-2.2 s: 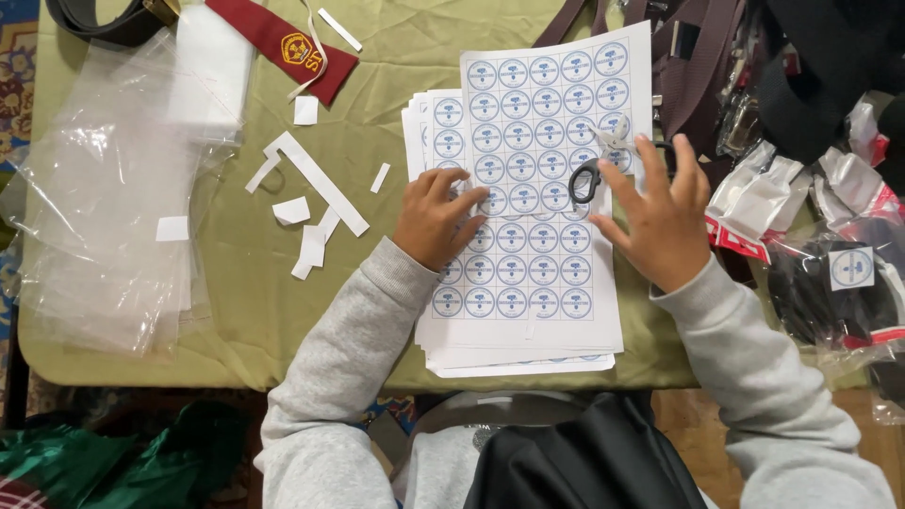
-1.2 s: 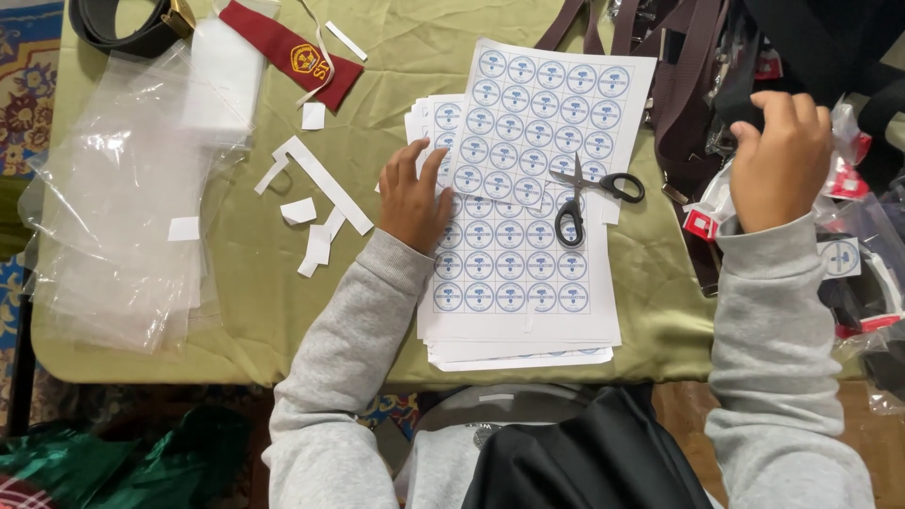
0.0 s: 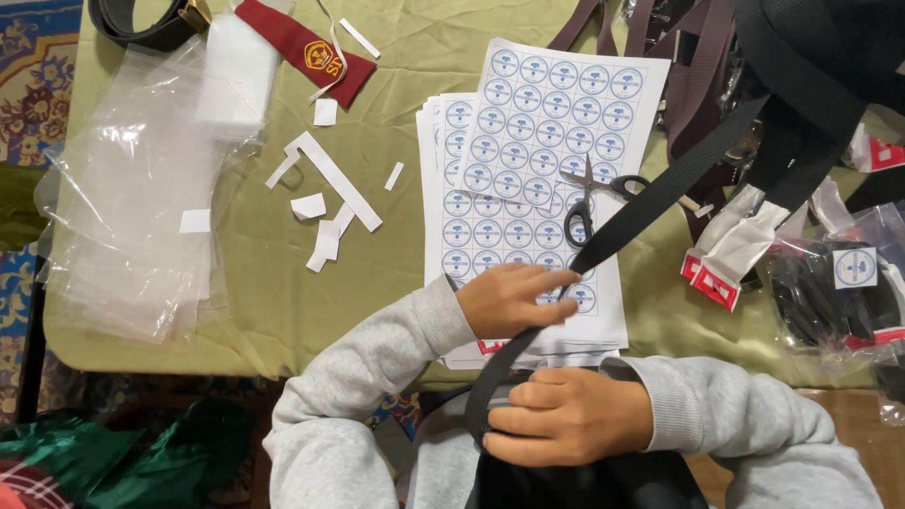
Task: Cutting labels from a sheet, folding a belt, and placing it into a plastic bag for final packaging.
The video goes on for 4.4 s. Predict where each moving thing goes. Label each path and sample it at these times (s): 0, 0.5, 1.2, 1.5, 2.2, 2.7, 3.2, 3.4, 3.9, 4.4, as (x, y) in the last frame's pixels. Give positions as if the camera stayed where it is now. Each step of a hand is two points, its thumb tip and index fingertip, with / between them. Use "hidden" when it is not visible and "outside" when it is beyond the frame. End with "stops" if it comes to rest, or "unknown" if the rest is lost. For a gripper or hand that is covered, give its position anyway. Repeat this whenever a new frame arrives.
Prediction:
black webbing belt with red tag: (587, 259) (586, 214) (716, 212) (632, 271) (598, 166) (418, 92) (397, 93) (424, 75) (420, 264) (399, 295)
left hand: (564, 315)/(579, 307) (494, 307)/(495, 290) (520, 174)/(542, 117) (615, 219)/(721, 149) (541, 145)/(544, 116) (134, 35)/(124, 1) (50, 110)/(4, 94) (56, 113)/(33, 88) (16, 313)/(20, 225) (109, 344)/(78, 314)
right hand: (506, 448)/(488, 443) (628, 196)/(670, 127) (776, 151)/(744, 115) (604, 334)/(570, 287) (652, 217)/(609, 175) (686, 143)/(681, 88) (765, 90)/(767, 73) (856, 79)/(839, 44) (812, 20)/(802, 12) (590, 94)/(558, 71)

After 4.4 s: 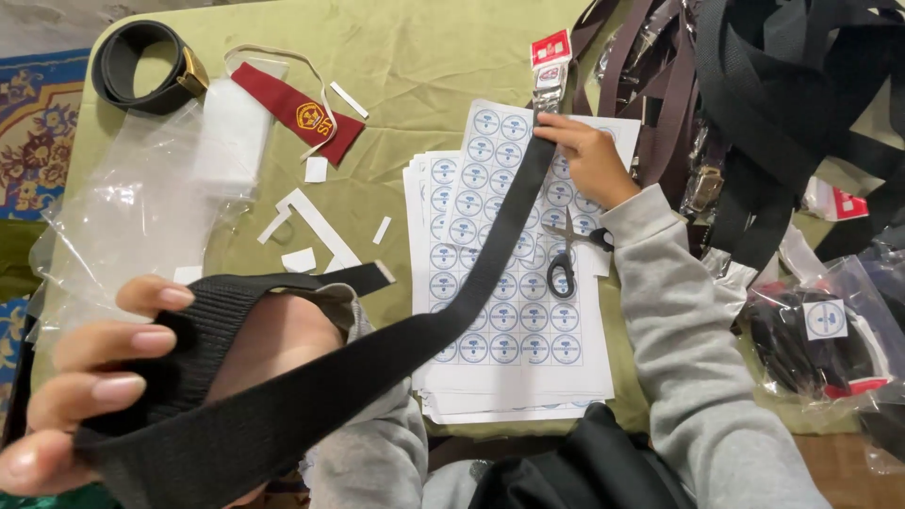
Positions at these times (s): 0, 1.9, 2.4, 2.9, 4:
black webbing belt with red tag: (382, 361) (501, 417) (654, 319) (577, 392) (534, 251)
left hand: (93, 454)/(65, 436) (58, 188)/(36, 157) (385, 93)/(378, 75) (414, 98)/(417, 95) (218, 506)/outside
right hand: (567, 150)/(535, 129) (676, 445)/(652, 424) unknown

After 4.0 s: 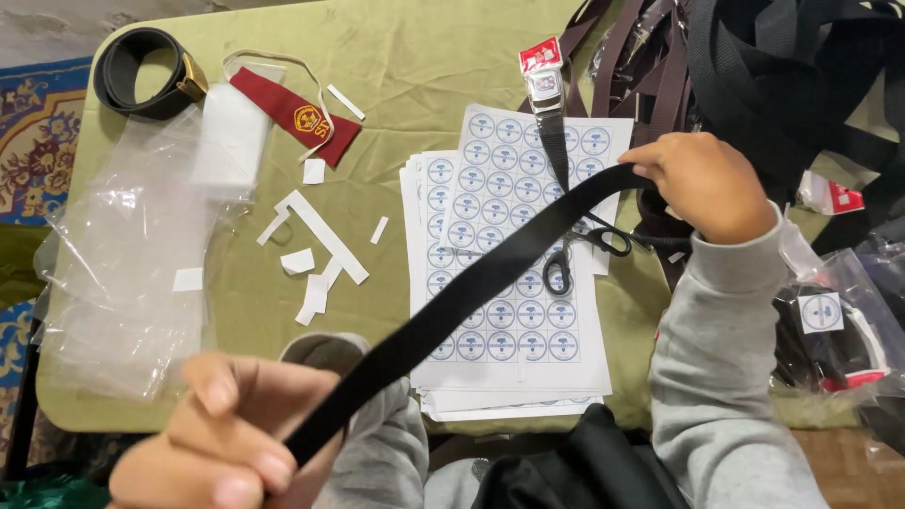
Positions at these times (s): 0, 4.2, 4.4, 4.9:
black webbing belt with red tag: (523, 247) (600, 281) (544, 254) (535, 208)
left hand: (206, 494)/(216, 500) (420, 168)/(434, 171) (585, 239)/(632, 312) (538, 195)/(554, 137)

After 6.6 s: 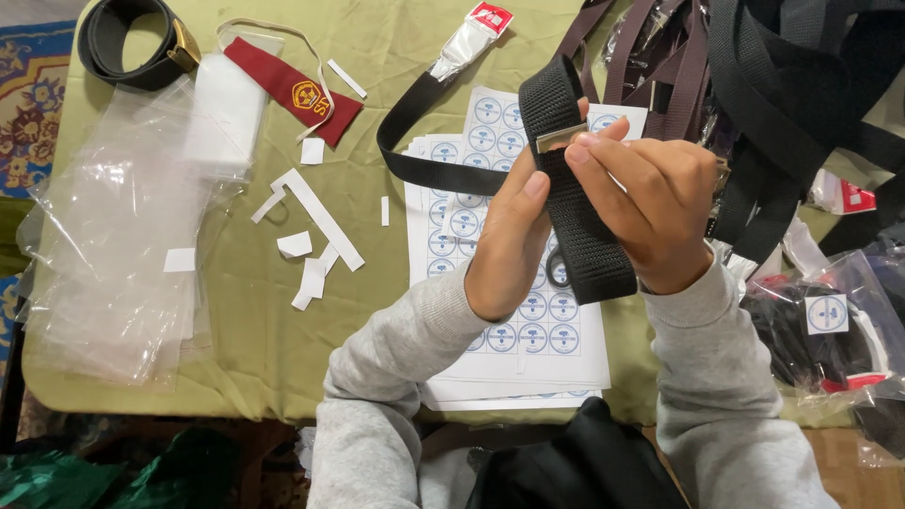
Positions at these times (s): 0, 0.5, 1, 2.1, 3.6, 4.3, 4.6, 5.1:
black webbing belt with red tag: (563, 177) (528, 198) (513, 149) (522, 170) (530, 176) stops
left hand: (547, 176)/(588, 119) (505, 161)/(507, 66) (485, 187)/(535, 85) (522, 136)/(562, 124) (534, 148)/(550, 140) (529, 141)/(545, 131) (522, 135)/(537, 120) (528, 137)/(544, 120)
right hand: (585, 159)/(570, 153) (579, 229)/(555, 229) (559, 216)/(581, 161) (599, 211)/(587, 211) (570, 247)/(564, 248) (568, 259)/(569, 261) (571, 253)/(591, 263) (567, 280)/(575, 266)

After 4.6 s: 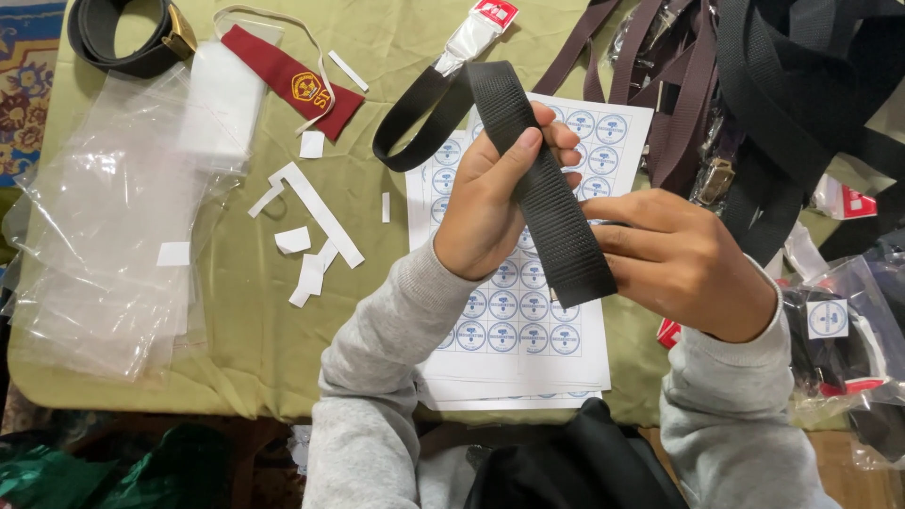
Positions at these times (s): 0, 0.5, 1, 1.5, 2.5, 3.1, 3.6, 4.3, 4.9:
black webbing belt with red tag: (534, 173) (539, 178) (540, 177) (544, 170) (514, 126) (506, 126) (502, 131) stops
left hand: (534, 134)/(550, 119) (541, 136)/(557, 119) (549, 138)/(569, 122) (555, 145)/(578, 125) (509, 103)/(535, 102) (506, 111)/(529, 103) (495, 109)/(516, 106) (497, 109)/(508, 96) (499, 110)/(507, 104)
right hand: (583, 257)/(602, 267) (577, 283)/(586, 270) (586, 266)/(588, 270) (577, 237)/(549, 208) (546, 146)/(549, 115) (535, 157)/(541, 141) (519, 176)/(532, 140) (516, 183)/(516, 159) (514, 194)/(530, 158)

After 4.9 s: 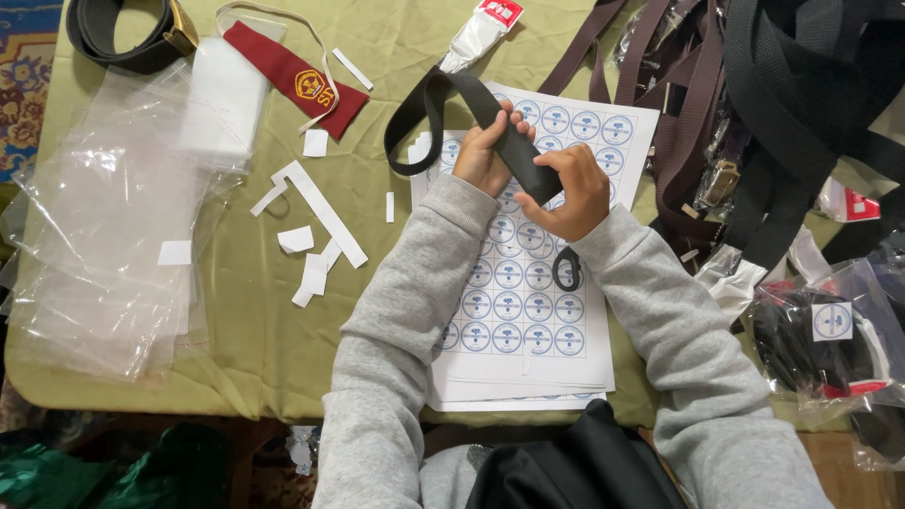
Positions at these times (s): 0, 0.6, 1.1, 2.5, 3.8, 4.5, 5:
black webbing belt with red tag: (506, 134) (510, 138) (516, 139) (514, 142) (509, 140) (512, 144) (520, 146)
left hand: (503, 109)/(511, 103) (511, 113)/(523, 110) (501, 104)/(533, 96) (524, 117)/(540, 128) (505, 107)/(510, 101) (515, 113)/(520, 102) (516, 115)/(526, 103)
right hand: (519, 194)/(536, 158) (544, 154)/(526, 137) (531, 165)/(529, 165) (544, 155)/(536, 145) (522, 172)/(536, 148) (526, 162)/(531, 151) (551, 146)/(543, 156)

